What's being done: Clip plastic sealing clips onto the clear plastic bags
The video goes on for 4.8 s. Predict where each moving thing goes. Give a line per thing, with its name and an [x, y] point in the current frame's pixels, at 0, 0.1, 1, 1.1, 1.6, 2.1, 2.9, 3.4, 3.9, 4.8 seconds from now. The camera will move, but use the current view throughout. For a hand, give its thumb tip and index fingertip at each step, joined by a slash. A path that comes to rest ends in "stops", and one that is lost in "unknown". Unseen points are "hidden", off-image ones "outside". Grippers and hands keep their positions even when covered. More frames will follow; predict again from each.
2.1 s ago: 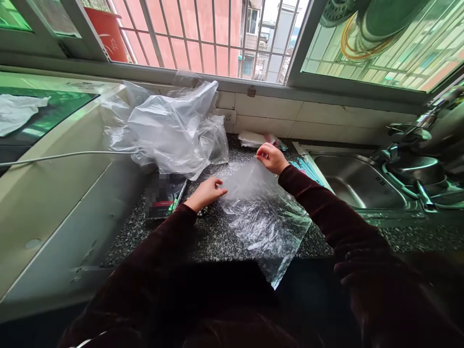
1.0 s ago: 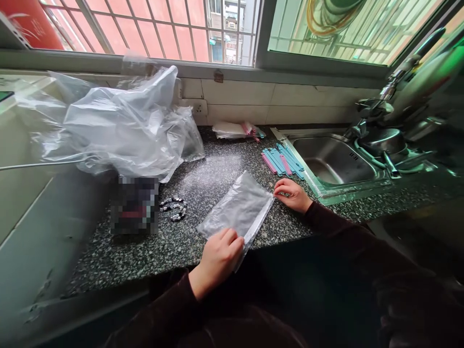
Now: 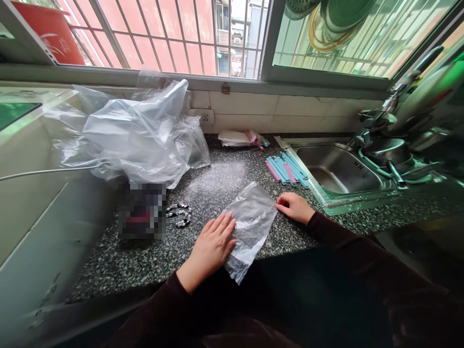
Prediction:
clear plastic bag: [246, 226] [246, 225] [248, 225] [246, 227] [244, 223] [243, 228] [243, 226] [246, 233] [241, 224] [236, 228]
left hand: [234, 236]/[236, 220] [233, 239]/[235, 221] [233, 242]/[233, 218] [235, 243]/[234, 220] [240, 275]/[245, 255] [223, 260]/[232, 258] [229, 261]/[241, 255] [256, 227]/[258, 208] [245, 211]/[246, 195] [223, 269]/[231, 250]
right hand: [277, 205]/[279, 207] [277, 205]/[280, 206] [252, 183]/[248, 184] [251, 190]/[247, 190] [274, 197]/[271, 197] [287, 212]/[287, 214] [284, 209]/[282, 209] [282, 212]/[282, 214] [281, 201]/[278, 201] [284, 220]/[278, 218]

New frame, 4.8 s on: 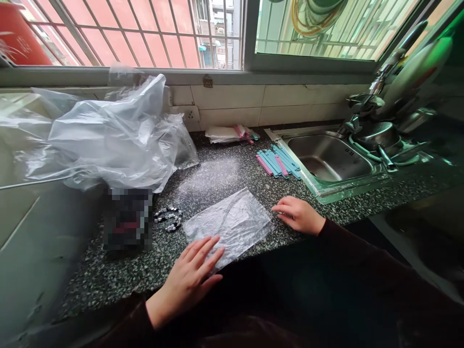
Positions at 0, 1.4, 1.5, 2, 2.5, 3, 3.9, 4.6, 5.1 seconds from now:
clear plastic bag: [228, 227] [232, 226] [233, 229] [233, 225] [231, 219] [233, 213] [235, 209] [240, 213] [242, 213]
left hand: [218, 270]/[225, 250] [227, 242]/[226, 222] [235, 226]/[232, 209] [230, 190]/[229, 190] [229, 193]/[228, 192] [221, 197]/[219, 198] [213, 223]/[216, 225] [226, 238]/[227, 234] [234, 259]/[239, 233]
right hand: [277, 214]/[271, 213] [277, 208]/[273, 210] [280, 213]/[272, 213] [271, 198]/[264, 196] [245, 180]/[244, 181] [242, 176]/[242, 179] [257, 190]/[256, 193] [270, 202]/[268, 204] [265, 199]/[265, 199]

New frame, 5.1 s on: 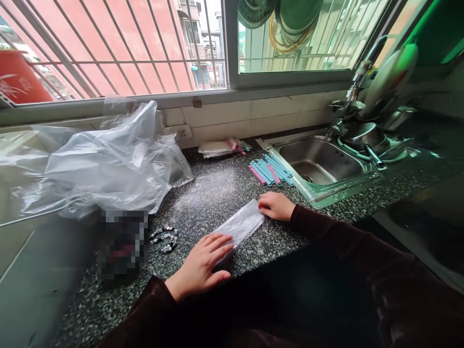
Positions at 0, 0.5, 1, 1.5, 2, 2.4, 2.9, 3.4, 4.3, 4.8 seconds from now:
clear plastic bag: [238, 226] [237, 228] [229, 235] [207, 238] [208, 235] [205, 231] [198, 246] [196, 256] [198, 262] [206, 236]
left hand: [231, 276]/[235, 247] [240, 263]/[241, 232] [230, 221]/[230, 209] [208, 221]/[209, 225] [207, 220]/[209, 224] [205, 219]/[208, 217] [191, 210]/[191, 215] [191, 209]/[190, 219] [192, 209]/[196, 216] [208, 224]/[218, 229]
right hand: [261, 209]/[261, 209] [255, 201]/[252, 199] [254, 198]/[253, 200] [222, 199]/[223, 195] [217, 191]/[224, 192] [212, 198]/[219, 200] [203, 204]/[204, 203] [198, 213]/[202, 207] [199, 214]/[205, 214] [215, 191]/[221, 194]

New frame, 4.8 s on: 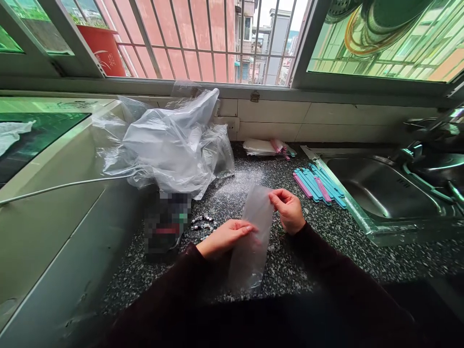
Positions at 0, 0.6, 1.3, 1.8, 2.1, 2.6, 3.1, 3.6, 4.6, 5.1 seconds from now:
clear plastic bag: [251, 240] [239, 247] [237, 252] [234, 247] [232, 249] [233, 249] [235, 256] [237, 252] [237, 250] [236, 254]
pink sealing clip: [323, 189] [323, 189] [321, 186] [287, 179] [241, 200] [249, 205] [244, 210] [245, 210] [246, 203] [243, 210]
left hand: [257, 228]/[262, 235] [238, 206]/[239, 207] [237, 209]/[236, 210] [235, 205]/[235, 208] [235, 205]/[234, 208] [238, 207]/[238, 210] [245, 215]/[245, 214] [241, 216]/[242, 210] [240, 212]/[243, 209] [230, 200]/[244, 212]
right hand: [268, 194]/[270, 198] [245, 222]/[249, 223] [320, 193]/[327, 196] [294, 190]/[294, 191] [257, 202]/[259, 212] [262, 201]/[263, 215] [260, 205]/[259, 219] [258, 206]/[259, 219] [260, 210]/[256, 206] [257, 213]/[253, 209]

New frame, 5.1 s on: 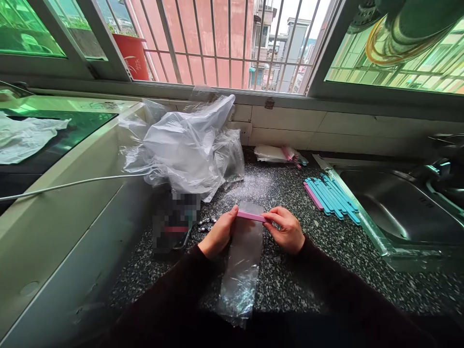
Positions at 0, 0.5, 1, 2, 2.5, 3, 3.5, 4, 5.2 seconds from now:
pink sealing clip: [251, 217] [250, 219] [249, 219] [271, 215] stops
left hand: [239, 206]/[252, 220] [236, 206]/[251, 220] [237, 206]/[246, 220] [229, 199]/[245, 207] [228, 200]/[242, 208] [228, 200]/[245, 206] stops
right hand: [265, 221]/[261, 217] [265, 223]/[259, 220] [265, 223]/[258, 218] [271, 217]/[270, 215] [269, 218]/[269, 215] stops

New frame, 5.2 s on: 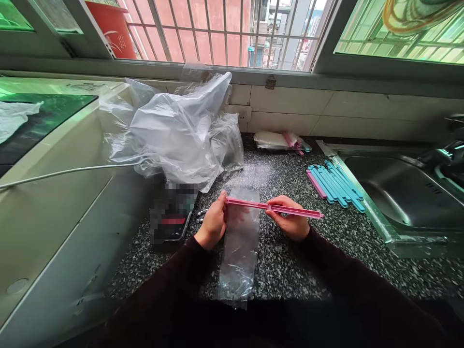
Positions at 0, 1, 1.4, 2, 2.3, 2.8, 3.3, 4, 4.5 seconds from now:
pink sealing clip: [271, 207] [284, 198] [277, 201] [277, 203] [273, 206] [271, 207] [270, 207] [263, 207] [252, 203]
left hand: [227, 190]/[247, 200] [247, 210]/[249, 207] [249, 210]/[249, 208] [254, 213]/[254, 211] [254, 215]/[254, 220] [250, 207]/[252, 210] [244, 202]/[242, 207] [246, 204]/[241, 213] [244, 201]/[247, 207]
right hand: [266, 210]/[267, 208] [278, 198]/[279, 196] [272, 201]/[273, 200] [271, 205]/[272, 203] [268, 207]/[269, 206] [267, 210]/[267, 208] [271, 211]/[272, 205] [272, 214]/[269, 210] [267, 213]/[263, 207]

